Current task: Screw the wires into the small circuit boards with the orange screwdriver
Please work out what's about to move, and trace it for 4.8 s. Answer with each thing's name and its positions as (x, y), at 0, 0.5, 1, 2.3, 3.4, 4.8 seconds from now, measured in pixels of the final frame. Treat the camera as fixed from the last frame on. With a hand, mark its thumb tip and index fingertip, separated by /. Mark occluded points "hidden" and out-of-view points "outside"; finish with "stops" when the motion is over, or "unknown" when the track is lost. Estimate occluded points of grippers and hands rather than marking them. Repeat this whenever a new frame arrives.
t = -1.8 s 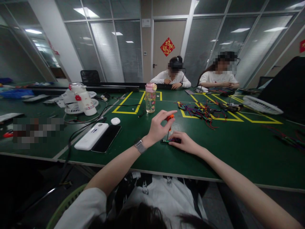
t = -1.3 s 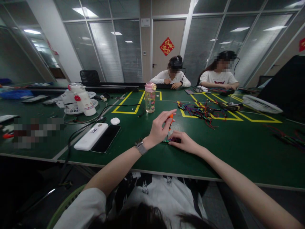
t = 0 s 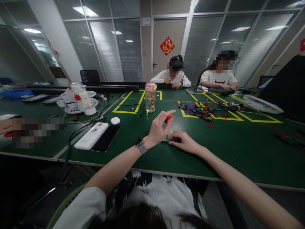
left hand: (172, 120)/(175, 112) (169, 119)/(176, 113) (172, 121)/(178, 114) (176, 121)/(175, 118) (169, 118)/(175, 114) (169, 118)/(176, 115)

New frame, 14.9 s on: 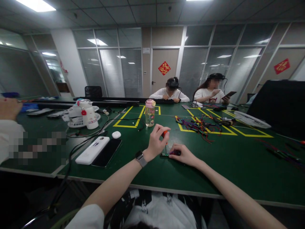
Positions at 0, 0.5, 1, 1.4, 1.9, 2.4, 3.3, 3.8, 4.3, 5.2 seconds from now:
left hand: (167, 132)/(171, 129) (170, 133)/(172, 128) (169, 132)/(171, 127) (167, 129)/(172, 124) (166, 128)/(171, 123) (167, 128)/(171, 124) stops

